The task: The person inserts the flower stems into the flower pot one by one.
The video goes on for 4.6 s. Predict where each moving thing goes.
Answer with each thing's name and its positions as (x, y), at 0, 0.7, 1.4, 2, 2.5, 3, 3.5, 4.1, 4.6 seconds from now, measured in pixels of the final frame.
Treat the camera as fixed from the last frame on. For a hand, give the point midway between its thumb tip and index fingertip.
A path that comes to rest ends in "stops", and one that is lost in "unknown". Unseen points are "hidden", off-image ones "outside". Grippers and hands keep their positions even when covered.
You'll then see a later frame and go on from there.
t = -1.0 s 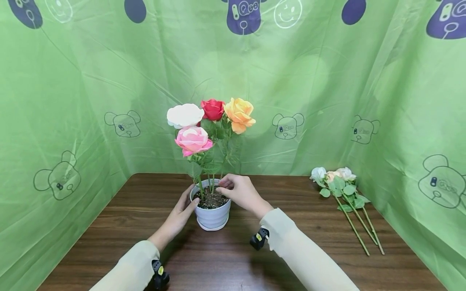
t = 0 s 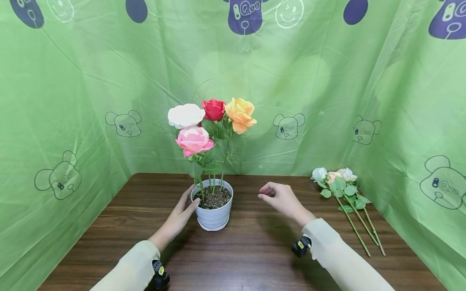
white rose with leafy stem: (336, 198) (336, 198) (336, 198) (336, 198) (338, 198) (337, 196) (337, 189) (338, 169) (334, 162)
right hand: (259, 196) (304, 204) (336, 210) (348, 214) (348, 218) (345, 214) (344, 209) (341, 198) (331, 190)

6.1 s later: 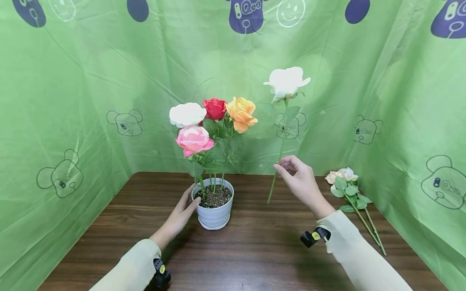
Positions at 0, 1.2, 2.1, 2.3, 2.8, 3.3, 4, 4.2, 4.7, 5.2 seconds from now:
white rose with leafy stem: (284, 131) (236, 130) (230, 138) (229, 138) (225, 140) (228, 142) (229, 147) (227, 150) (219, 149) (224, 150)
right hand: (276, 166) (229, 161) (222, 167) (222, 167) (222, 172) (223, 173) (222, 176) (223, 178) (221, 180) (219, 181)

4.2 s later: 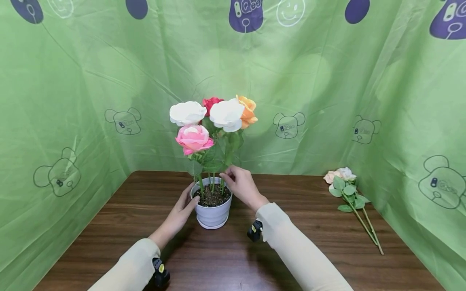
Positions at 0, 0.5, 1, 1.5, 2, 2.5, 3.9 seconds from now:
right hand: (221, 177) (220, 179) (218, 180) (217, 181) (218, 180) (219, 179) (253, 188)

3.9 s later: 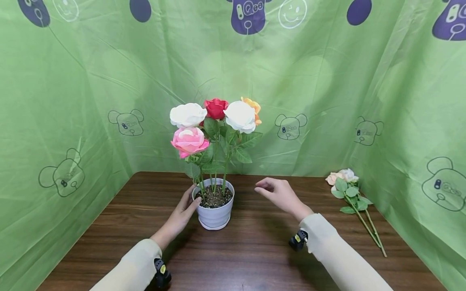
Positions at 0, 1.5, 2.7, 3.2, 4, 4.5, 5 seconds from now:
peach rose with leafy stem: (350, 201) (350, 201) (350, 201) (349, 199) (347, 193) (344, 185) (338, 173)
right hand: (255, 189) (344, 208) (361, 220) (360, 219) (357, 214) (349, 208) (340, 199)

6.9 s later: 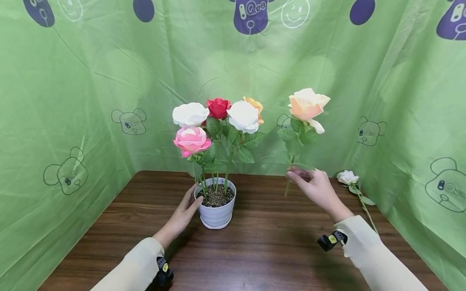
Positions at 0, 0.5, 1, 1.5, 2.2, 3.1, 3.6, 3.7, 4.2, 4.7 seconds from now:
peach rose with leafy stem: (296, 141) (284, 132) (259, 132) (233, 137) (220, 151) (216, 155) (216, 158) (216, 158) (215, 160) (216, 162)
right hand: (289, 173) (271, 168) (249, 169) (225, 173) (215, 179) (212, 182) (212, 188) (212, 190) stops

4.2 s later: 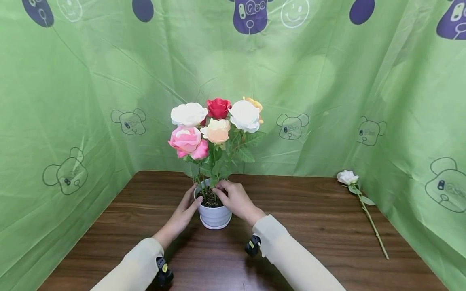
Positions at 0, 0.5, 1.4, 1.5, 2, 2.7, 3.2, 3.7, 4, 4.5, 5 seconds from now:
right hand: (212, 191) (212, 192) (212, 194) (212, 194) (211, 195) (210, 194) (214, 193) (224, 194) (233, 196) (265, 198) (300, 201)

